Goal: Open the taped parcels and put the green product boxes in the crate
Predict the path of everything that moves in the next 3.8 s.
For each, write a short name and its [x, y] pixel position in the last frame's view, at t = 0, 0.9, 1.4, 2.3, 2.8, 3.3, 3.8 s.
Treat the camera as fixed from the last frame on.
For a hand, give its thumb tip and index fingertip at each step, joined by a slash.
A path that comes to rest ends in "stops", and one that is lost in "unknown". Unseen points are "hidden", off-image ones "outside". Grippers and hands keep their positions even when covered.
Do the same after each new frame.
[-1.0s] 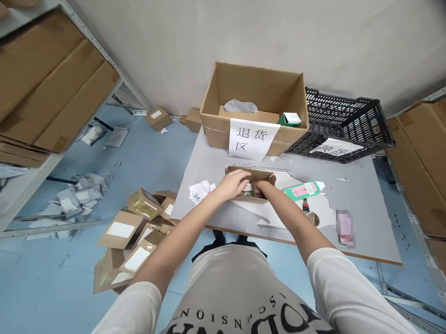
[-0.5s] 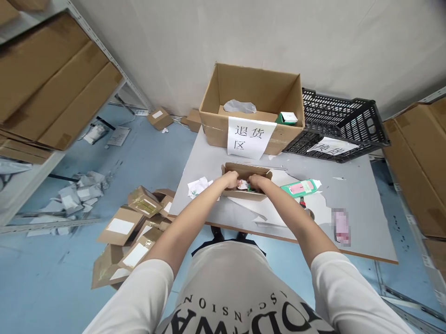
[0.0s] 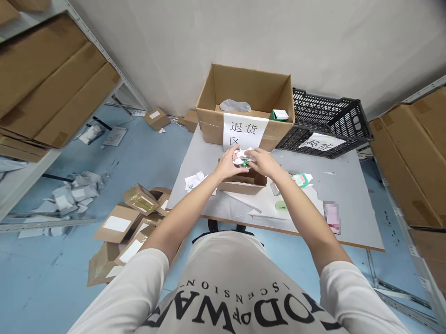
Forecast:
crumpled white and green paper: [241, 159] [180, 147] [195, 168] stops
left hand: [247, 171]/[240, 146] [182, 155]/[175, 146] [193, 174]/[193, 168] [195, 166]/[187, 162] [196, 166]/[193, 166] [194, 167]/[189, 166] [221, 170]/[215, 168]
right hand: [250, 163]/[245, 155] [242, 164]/[251, 138] [284, 210]/[292, 204] [272, 199]/[278, 193] [271, 199]/[278, 193] [271, 199]/[278, 193] [269, 177]/[270, 175]

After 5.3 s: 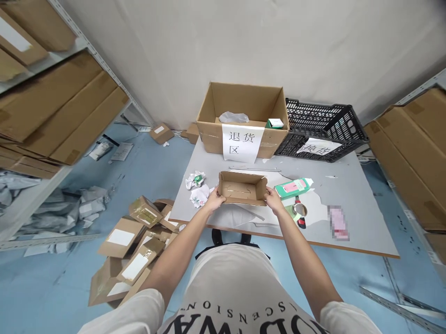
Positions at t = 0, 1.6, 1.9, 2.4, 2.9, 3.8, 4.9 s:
small open cardboard parcel: [242, 188] [245, 186] [245, 177] [247, 174] [239, 177] [245, 185] [244, 183]
left hand: [227, 200]/[225, 188] [219, 191]/[221, 184] [211, 189]/[220, 181] [210, 188]/[221, 181] [208, 192]/[217, 184] unknown

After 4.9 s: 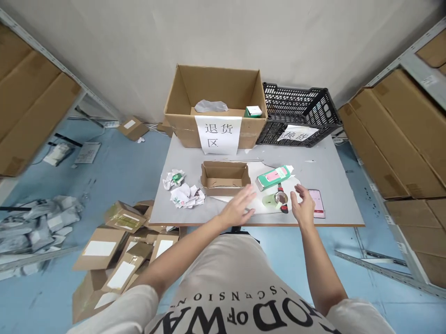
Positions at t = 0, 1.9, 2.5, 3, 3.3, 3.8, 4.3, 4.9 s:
green product box: [274, 177] [285, 189] [270, 194] [267, 196] stops
light green bottle: [275, 199] outside [392, 209] [382, 214] [349, 207] [302, 199] [292, 201] [285, 201]
left hand: [253, 211]/[255, 191] [273, 204]/[268, 184] [265, 207]/[260, 186] [264, 209]/[259, 188] [264, 209]/[260, 189] stops
right hand: [291, 195]/[296, 185] [404, 221]/outside [358, 204]/[387, 174] [342, 210]/[362, 177] [323, 206]/[333, 176] [293, 202]/[293, 181] [291, 204]/[281, 187] [281, 201]/[279, 192]

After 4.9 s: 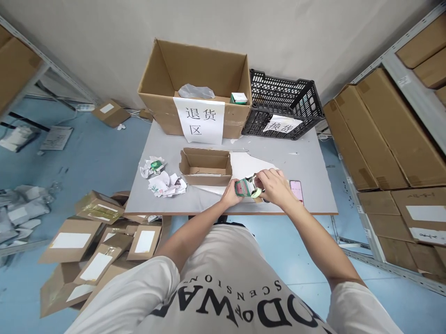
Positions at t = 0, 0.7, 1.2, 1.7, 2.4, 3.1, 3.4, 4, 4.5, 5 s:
left hand: [244, 197]/[240, 182] [242, 198]/[237, 186] [241, 197]/[237, 183] [246, 204]/[241, 183] [244, 199]/[242, 191] [241, 196]/[240, 198] [240, 194]/[240, 194] [241, 199]/[243, 188] [247, 196]/[245, 188] [246, 195]/[242, 178]
right hand: [259, 188]/[257, 180] [252, 185]/[248, 185] [251, 189]/[247, 191] [260, 192]/[256, 183] [247, 196]/[243, 194] [247, 190]/[246, 189] [245, 192]/[246, 193] [255, 198]/[257, 182] [250, 197]/[249, 187] [246, 189]/[240, 178]

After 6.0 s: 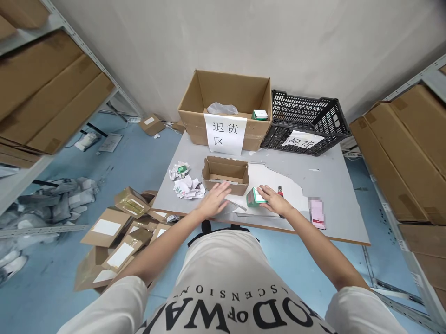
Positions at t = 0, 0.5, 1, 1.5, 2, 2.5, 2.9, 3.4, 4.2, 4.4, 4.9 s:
green product box: [256, 197] [274, 170] [278, 169] [282, 169] stops
left hand: [228, 202]/[233, 191] [214, 191]/[210, 176] [211, 189]/[211, 184] [208, 180]/[206, 177] [208, 187]/[205, 174] [209, 192]/[202, 172] [209, 192]/[203, 173] [210, 194]/[204, 176] [209, 187]/[203, 173] [210, 188]/[203, 172] [212, 192]/[206, 173]
right hand: [260, 203]/[256, 189] [279, 172]/[284, 160] unknown

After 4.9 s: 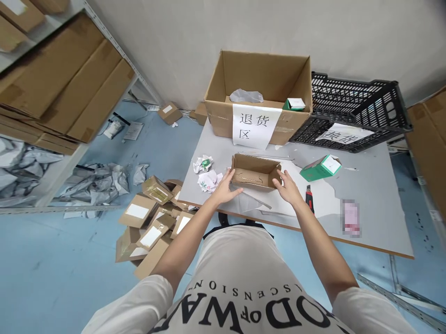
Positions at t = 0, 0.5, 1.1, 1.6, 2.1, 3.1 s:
left hand: [242, 190]/[235, 169] [242, 193]/[235, 170] [241, 191]/[234, 169] [234, 176]/[225, 163] [229, 163]/[235, 162] [236, 169]/[236, 164]

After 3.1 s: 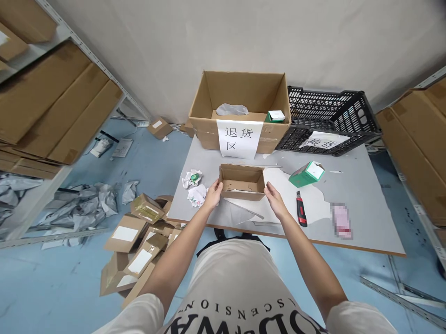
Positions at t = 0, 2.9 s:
left hand: [223, 183]/[224, 177] [225, 192]/[223, 180]

